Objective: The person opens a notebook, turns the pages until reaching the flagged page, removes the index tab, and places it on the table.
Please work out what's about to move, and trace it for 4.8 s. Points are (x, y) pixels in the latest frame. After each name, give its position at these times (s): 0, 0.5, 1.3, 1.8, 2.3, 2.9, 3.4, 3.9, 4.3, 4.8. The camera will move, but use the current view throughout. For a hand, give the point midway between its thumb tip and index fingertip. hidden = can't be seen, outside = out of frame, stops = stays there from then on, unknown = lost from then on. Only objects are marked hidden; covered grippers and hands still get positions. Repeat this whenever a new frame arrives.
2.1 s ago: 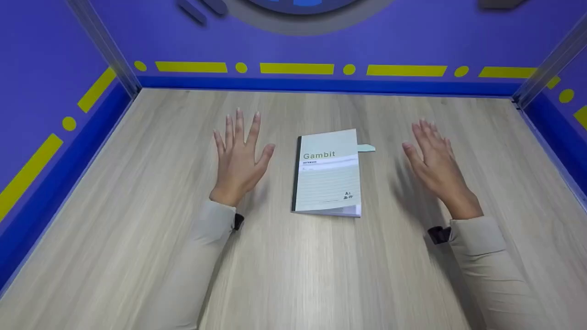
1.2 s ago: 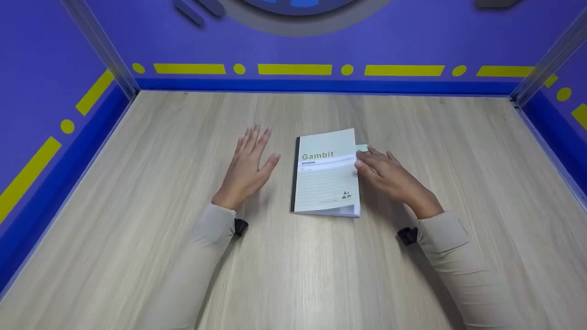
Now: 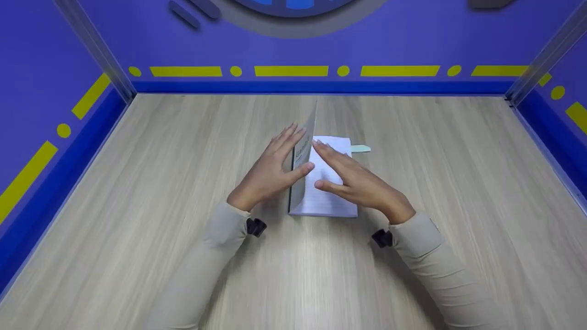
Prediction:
pale green Gambit notebook: (322, 175) (319, 175) (303, 173) (305, 174) (312, 174) stops
left hand: (313, 151) (295, 148) (271, 160) (268, 179) (275, 192) (275, 193) unknown
right hand: (319, 167) (326, 169) (339, 193) (352, 193) (362, 192) (367, 195) (367, 195) (367, 195) stops

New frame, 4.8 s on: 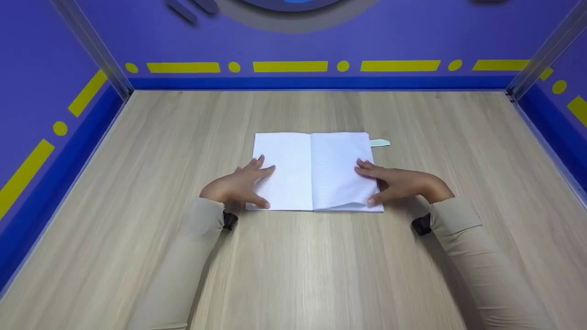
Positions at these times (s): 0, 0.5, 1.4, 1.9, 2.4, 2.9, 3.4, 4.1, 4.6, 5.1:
left hand: (275, 189) (296, 183) (356, 196) (359, 200) (357, 194) (354, 178) (344, 162) (322, 156) (307, 155) (293, 158)

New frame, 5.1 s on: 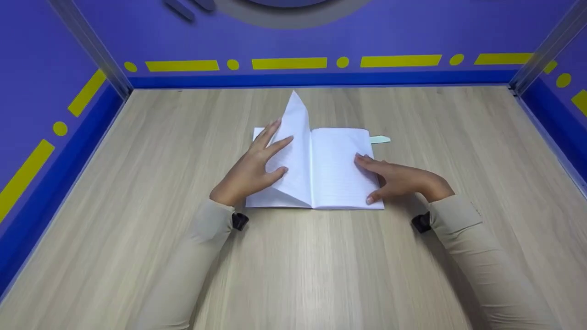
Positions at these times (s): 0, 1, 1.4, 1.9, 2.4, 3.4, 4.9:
left hand: (292, 156) (278, 187) (277, 187) unknown

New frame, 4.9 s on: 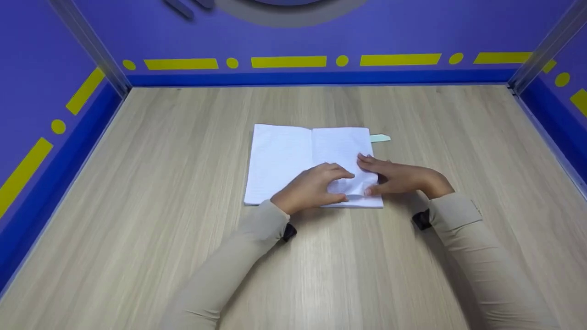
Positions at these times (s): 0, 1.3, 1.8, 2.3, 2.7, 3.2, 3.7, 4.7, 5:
left hand: (353, 190) (356, 186) (350, 167) (336, 151) (328, 150) (311, 151) (295, 156) (279, 180) (274, 185)
right hand: (365, 180) (370, 170) (377, 160) (373, 165) unknown

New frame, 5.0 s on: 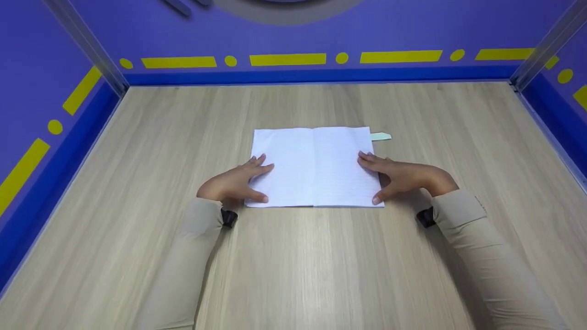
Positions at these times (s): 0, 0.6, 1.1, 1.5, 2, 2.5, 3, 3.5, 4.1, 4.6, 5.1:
left hand: (274, 185) (272, 186) (272, 185) (273, 186) (273, 185) (272, 186) (273, 186) (275, 184) (302, 173) (337, 184) (359, 192)

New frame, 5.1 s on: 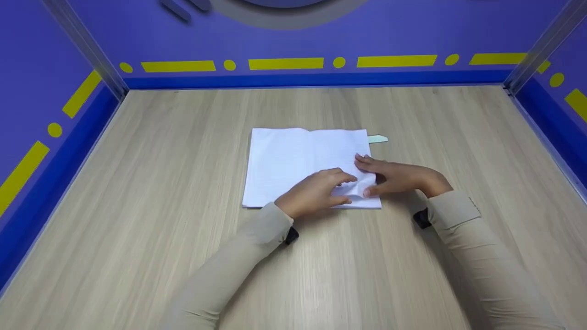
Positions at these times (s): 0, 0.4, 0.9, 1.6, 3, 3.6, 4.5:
left hand: (356, 193) (358, 195) (356, 192) (350, 179) (310, 149) (300, 175) (281, 189)

